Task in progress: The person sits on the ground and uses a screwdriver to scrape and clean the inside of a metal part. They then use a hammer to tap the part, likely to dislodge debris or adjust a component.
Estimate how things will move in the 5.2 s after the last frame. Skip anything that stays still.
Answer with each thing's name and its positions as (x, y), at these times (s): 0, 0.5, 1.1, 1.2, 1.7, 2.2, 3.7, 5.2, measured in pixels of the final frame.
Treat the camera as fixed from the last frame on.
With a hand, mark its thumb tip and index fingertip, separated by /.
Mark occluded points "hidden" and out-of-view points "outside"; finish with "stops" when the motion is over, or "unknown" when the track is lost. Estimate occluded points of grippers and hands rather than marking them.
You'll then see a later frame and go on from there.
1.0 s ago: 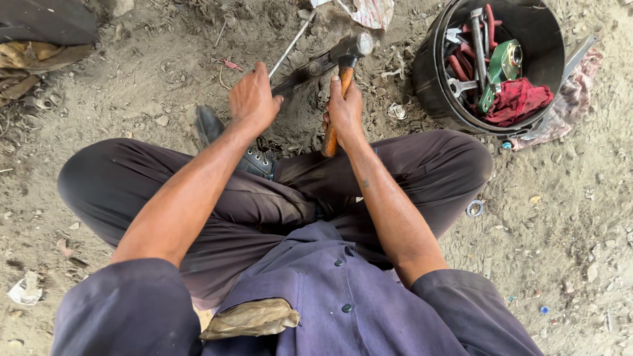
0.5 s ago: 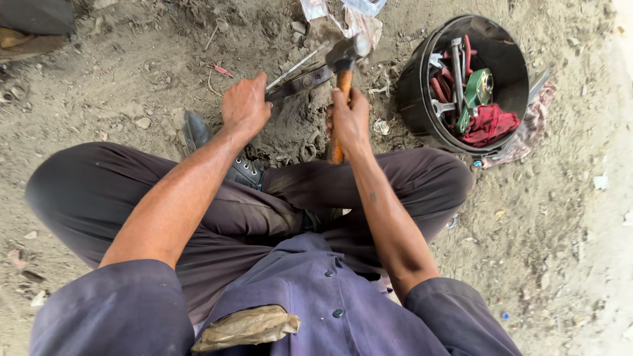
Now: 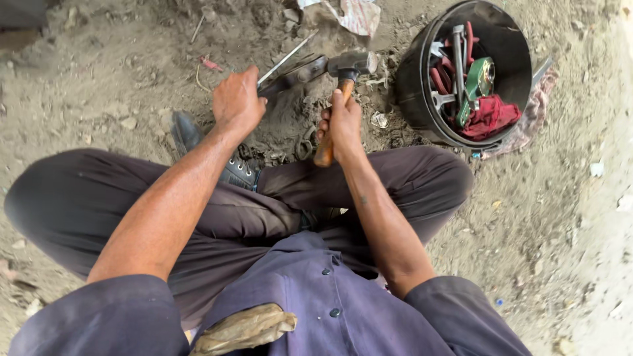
hammer with wooden handle: (344, 89) (335, 89) (331, 89) (331, 89) (332, 88) (331, 87) (356, 101) (442, 76)
green-handled screwdriver: (271, 71) (268, 78) (282, 68) (287, 67) (307, 67) (318, 68) (346, 30) (363, 35)
left hand: (265, 99)/(252, 82) (263, 102)/(250, 87) (270, 79)/(272, 65) (277, 77)/(277, 62) (296, 75)/(300, 63) (302, 76)/(314, 67) (377, 33)/(357, 35) (391, 41)/(373, 44)
right hand: (333, 94)/(329, 103) (325, 92)/(324, 104) (321, 93)/(322, 106) (321, 93)/(321, 105) (321, 92)/(320, 103) (321, 92)/(320, 104) (352, 92)/(338, 106) (426, 97)/(416, 105)

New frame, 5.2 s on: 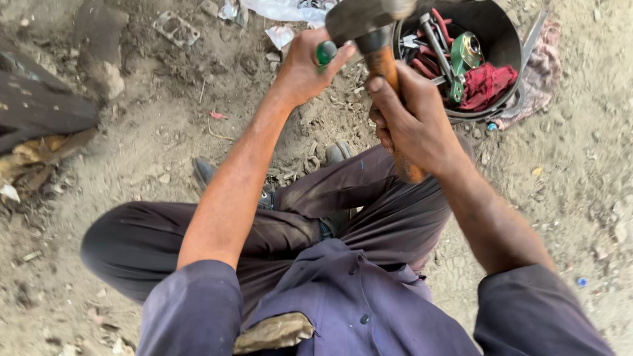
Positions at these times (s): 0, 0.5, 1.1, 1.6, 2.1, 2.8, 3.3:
hammer with wooden handle: (382, 63) (389, 76) (400, 138) (384, 142) (356, 111) (337, 113) (330, 132)
green-handled screwdriver: (324, 54) (331, 58) (346, 104) (337, 88) (302, 78) (256, 82) (338, 61)
dark metal lever arm with eye: (281, 117) (281, 117) (281, 117) (274, 121) (256, 133) (270, 106) (270, 106)
left hand: (350, 51)/(337, 59) (353, 58)/(343, 61) (372, 88)/(368, 97) (351, 73)/(352, 76) (329, 70)/(324, 63) (270, 57)/(278, 63) (361, 52)/(362, 53)
right hand: (373, 86)/(371, 96) (370, 103)/(370, 106) (391, 148)/(385, 150) (384, 151)/(380, 160) (354, 113)/(350, 123) (333, 112)/(331, 123) (323, 115)/(323, 125)

